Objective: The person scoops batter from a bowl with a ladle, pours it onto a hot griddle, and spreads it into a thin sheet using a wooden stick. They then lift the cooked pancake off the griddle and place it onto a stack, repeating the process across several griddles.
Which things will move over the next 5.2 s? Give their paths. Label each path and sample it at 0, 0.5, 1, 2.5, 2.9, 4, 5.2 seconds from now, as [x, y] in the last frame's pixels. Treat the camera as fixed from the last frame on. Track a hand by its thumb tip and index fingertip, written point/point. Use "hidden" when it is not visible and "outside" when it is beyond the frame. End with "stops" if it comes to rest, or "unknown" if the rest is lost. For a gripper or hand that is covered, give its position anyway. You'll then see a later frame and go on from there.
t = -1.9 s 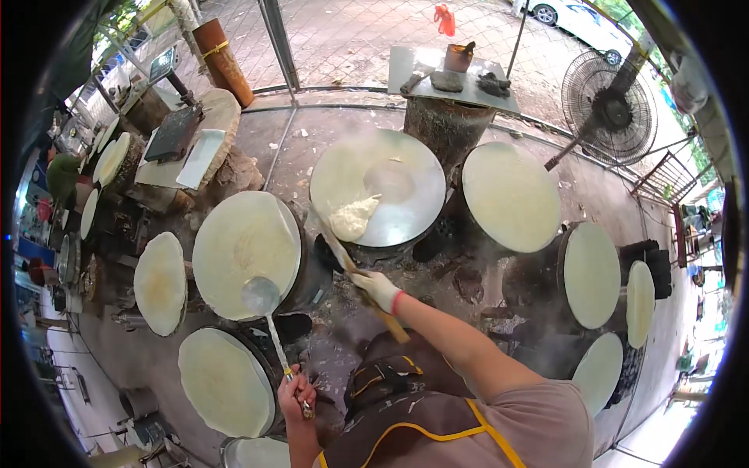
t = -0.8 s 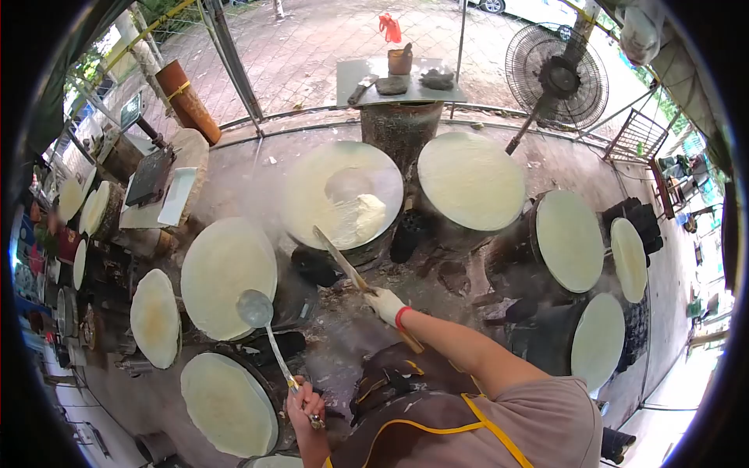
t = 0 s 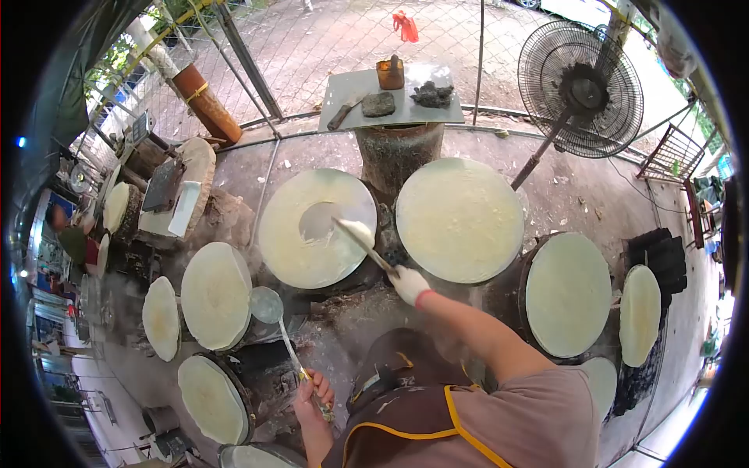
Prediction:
long metal ladle: [288, 343] [276, 332] [272, 329] [288, 305] [283, 285] outside [192, 434]
flat wooden spreading stick: [378, 259] [369, 222] [347, 250] [345, 247] [335, 270] [188, 360] [236, 262]
thin round cooked pancake: [213, 399] [213, 399] [213, 399] [213, 399] [213, 399] [217, 399] [165, 326]
left hand: [306, 382]/[309, 371] [293, 370]/[292, 361] [282, 366]/[284, 358] [302, 327]/[303, 328] [291, 305]/[294, 309] outside [204, 448]/[203, 442]
right hand: [389, 273]/[391, 274] [376, 237]/[380, 233] [355, 259]/[358, 252] [363, 251]/[361, 252] [355, 286]/[352, 282] [199, 372]/[207, 362] [234, 276]/[243, 269]

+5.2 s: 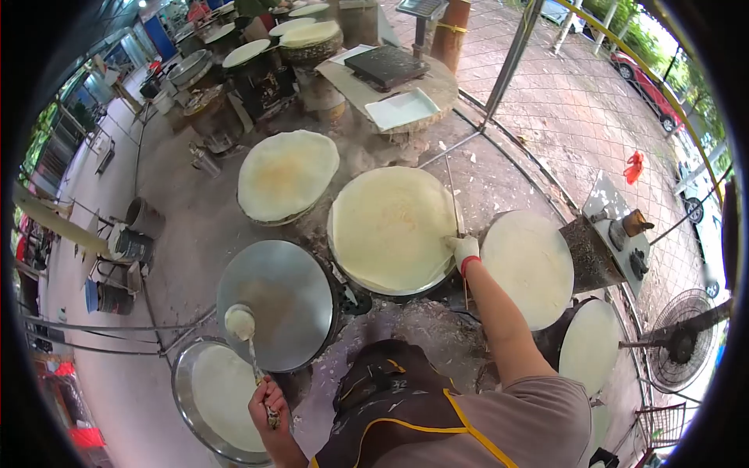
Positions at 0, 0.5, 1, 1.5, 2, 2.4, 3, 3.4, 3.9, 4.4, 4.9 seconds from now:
long metal ladle: [254, 357] [224, 384] [221, 401] [220, 395] [216, 407] [219, 426] [227, 434] [248, 440] [239, 449] [247, 425] [114, 434]
flat wooden spreading stick: [458, 228] [318, 141] [199, 131] [276, 211] [322, 294] [327, 342] [319, 333] [312, 351] [256, 406] [253, 416] [144, 436]
thin round cooked pancake: [393, 229] [319, 201] [272, 141] [285, 174] stops
left hand: [258, 384]/[266, 378] [235, 402]/[237, 397] [232, 411]/[235, 409] [232, 410]/[234, 413] [224, 422]/[228, 418] [227, 439]/[230, 437] [235, 445]/[238, 444] [256, 451]/[260, 453] [251, 459]/[254, 460] [261, 436]/[263, 440] [142, 456]/[143, 457]
right hand: [446, 238]/[452, 237] [325, 193]/[334, 182] [234, 131]/[239, 119] [290, 209]/[289, 206] [323, 317]/[325, 311] [315, 358]/[314, 353] [305, 355]/[305, 348] [314, 370]/[315, 363] [267, 409]/[270, 402] [255, 416]/[262, 418] [147, 440]/[151, 439]

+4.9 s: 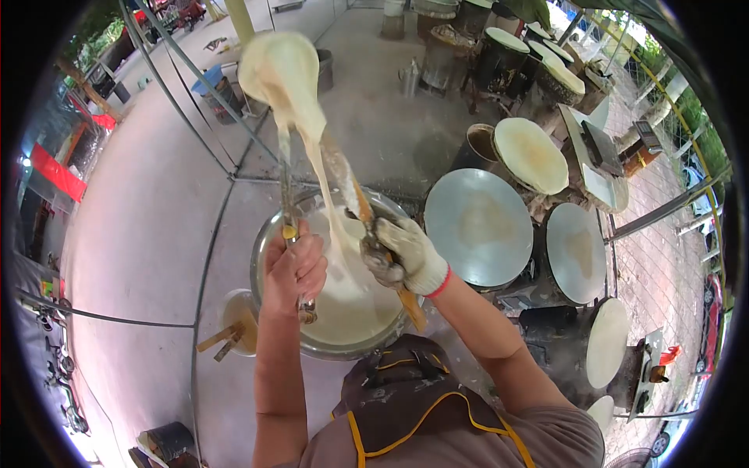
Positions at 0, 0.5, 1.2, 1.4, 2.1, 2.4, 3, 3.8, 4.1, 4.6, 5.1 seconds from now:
long metal ladle: [286, 164] [427, 295] [632, 268] [612, 266] [590, 228] [584, 217] [566, 216] [556, 221] [564, 222] [552, 244] [555, 287]
flat wooden spreading stick: [366, 216] [471, 277] [597, 298] [606, 306] [591, 281] [594, 267] [600, 271] [595, 248] [595, 248] [596, 273] [601, 273]
left hand: [303, 239]/[306, 241] [424, 325]/[419, 334] [618, 293]/[616, 291] [599, 284]/[597, 281] [576, 235]/[577, 229] [568, 226]/[572, 217] [539, 220]/[555, 211] [542, 249]/[543, 237] [560, 252]/[557, 248] [550, 281]/[545, 271] [549, 322]/[548, 308]
right hand: [379, 225]/[362, 229] [483, 287]/[472, 279] [593, 322]/[594, 314] [601, 313]/[601, 311] [592, 287]/[591, 287] [596, 275]/[592, 274] [599, 272]/[595, 272] [600, 260]/[593, 261] [599, 260]/[594, 260] [605, 281]/[600, 284] [602, 276]/[597, 275]

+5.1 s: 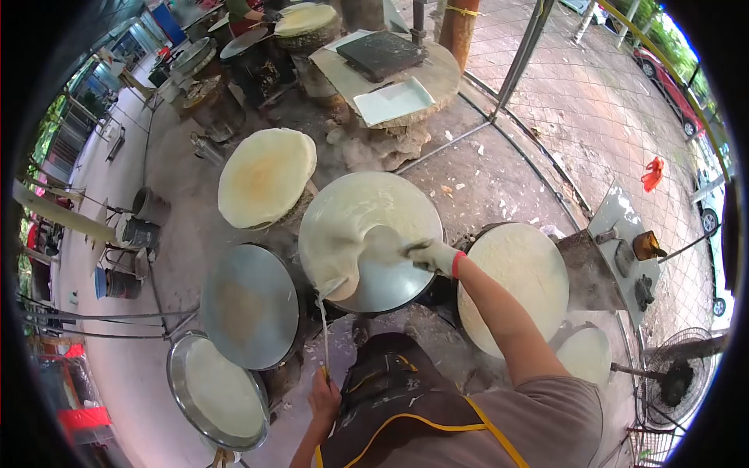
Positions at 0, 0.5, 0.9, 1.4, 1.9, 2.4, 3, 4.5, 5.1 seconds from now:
long metal ladle: [325, 333] [316, 329] [237, 326] [197, 367] [213, 382] [279, 400] [287, 390] [326, 315] [317, 344]
flat wooden spreading stick: [404, 250] [396, 288] [317, 334] [342, 326] [344, 340] [410, 327] [436, 273] [430, 304] [381, 320]
left hand: [331, 382]/[320, 368] [320, 375]/[309, 360] [248, 380]/[249, 366] [208, 403]/[211, 394] [223, 413]/[227, 408] [290, 435]/[294, 427] [292, 427]/[295, 419] [341, 346]/[337, 352] [313, 376]/[318, 376]
right hand: [407, 255]/[402, 256] [412, 297]/[410, 295] [322, 342]/[323, 334] [331, 331]/[337, 327] [345, 341]/[351, 336] [411, 340]/[415, 334] [434, 292]/[437, 284] [423, 330]/[420, 322] [397, 334]/[396, 322]

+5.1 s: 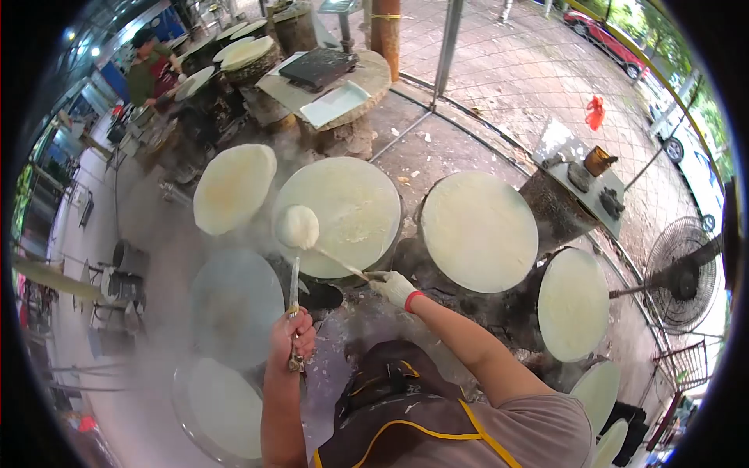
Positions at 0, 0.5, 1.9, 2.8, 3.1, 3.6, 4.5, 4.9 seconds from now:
long metal ladle: [295, 278] [216, 301] [190, 320] [197, 365] [192, 384] [213, 423] [235, 428] [234, 431]
flat wooden spreading stick: [357, 273] [308, 293] [233, 312] [237, 298] [231, 310] [234, 304] [238, 294] [263, 336]
left hand: [297, 314]/[302, 314] [241, 337]/[240, 332] [195, 358]/[186, 340] [210, 403]/[198, 388] [213, 403]/[208, 396] [235, 432]/[233, 428] [256, 439]/[255, 434] [249, 446]/[250, 440]
right hand: [375, 281]/[372, 273] [316, 307]/[316, 294] [235, 318]/[242, 314] [234, 307]/[236, 303] [237, 308]/[237, 308] [229, 296]/[228, 296] [241, 298]/[246, 300] [277, 333]/[280, 334]

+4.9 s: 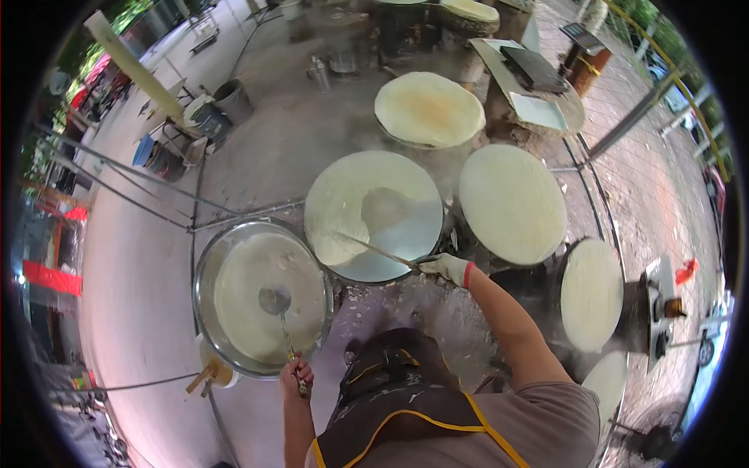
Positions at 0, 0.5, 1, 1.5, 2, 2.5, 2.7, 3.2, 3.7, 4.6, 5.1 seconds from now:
long metal ladle: [287, 335] [238, 354] [228, 359] [250, 365] [317, 363] [334, 352] [323, 347] [309, 340] [311, 329] [350, 337] [353, 272]
flat wooden spreading stick: [400, 260] [326, 289] [333, 303] [351, 313] [423, 292] [416, 287] [440, 241] [424, 261] [430, 281] [423, 215] [389, 281]
left hand: [295, 359]/[298, 352] [240, 381]/[246, 375] [231, 386]/[237, 380] [252, 390]/[257, 383] [318, 393]/[325, 386] [339, 390]/[341, 380] [326, 382]/[330, 374] [309, 372]/[314, 364] [306, 363]/[312, 355] [350, 361]/[354, 363] [363, 302]/[361, 302]
right hand: [421, 267]/[417, 269] [322, 304]/[328, 300] [322, 308]/[330, 306] [354, 326]/[361, 321] [425, 308]/[425, 302] [432, 304]/[434, 297] [446, 265]/[449, 257] [418, 263]/[419, 256] [420, 296]/[423, 288] [422, 237]/[420, 230] [401, 301]/[398, 296]

